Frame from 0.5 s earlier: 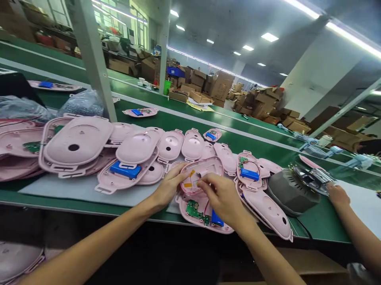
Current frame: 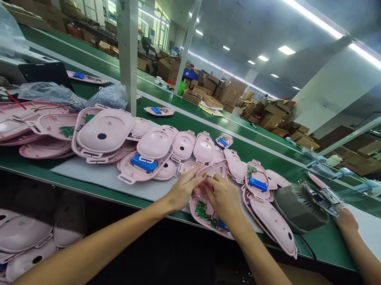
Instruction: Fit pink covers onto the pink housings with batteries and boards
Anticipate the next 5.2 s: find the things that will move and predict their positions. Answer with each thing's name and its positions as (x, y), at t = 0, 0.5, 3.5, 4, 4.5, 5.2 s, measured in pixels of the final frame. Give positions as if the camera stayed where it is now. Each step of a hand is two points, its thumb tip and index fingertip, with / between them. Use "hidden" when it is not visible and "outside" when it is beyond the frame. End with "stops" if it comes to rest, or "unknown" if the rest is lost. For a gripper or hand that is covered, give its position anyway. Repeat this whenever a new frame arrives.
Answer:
pink cover with red wires: (211, 174) (216, 179) (267, 153) stops
pink housing with battery and board: (224, 141) (224, 141) hidden (225, 211) (213, 207) (213, 207)
pink cover with red wires: hidden hidden hidden hidden (237, 192) (213, 179)
left hand: (204, 177)/(211, 167) (202, 188)/(210, 174) unknown
right hand: (205, 185)/(204, 187) (232, 184)/(241, 182) outside unknown

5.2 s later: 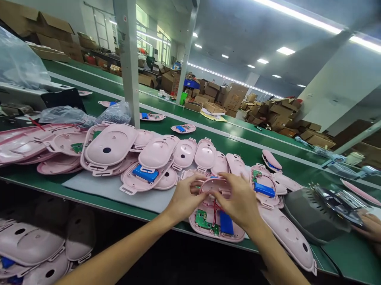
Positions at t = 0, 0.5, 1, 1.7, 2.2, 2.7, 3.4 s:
right hand: (220, 190)/(223, 178) (287, 188)/(284, 186) (342, 205)/(338, 207) (215, 186)/(216, 188) (218, 182)/(223, 177) (331, 194)/(314, 197) (232, 201)/(232, 207)

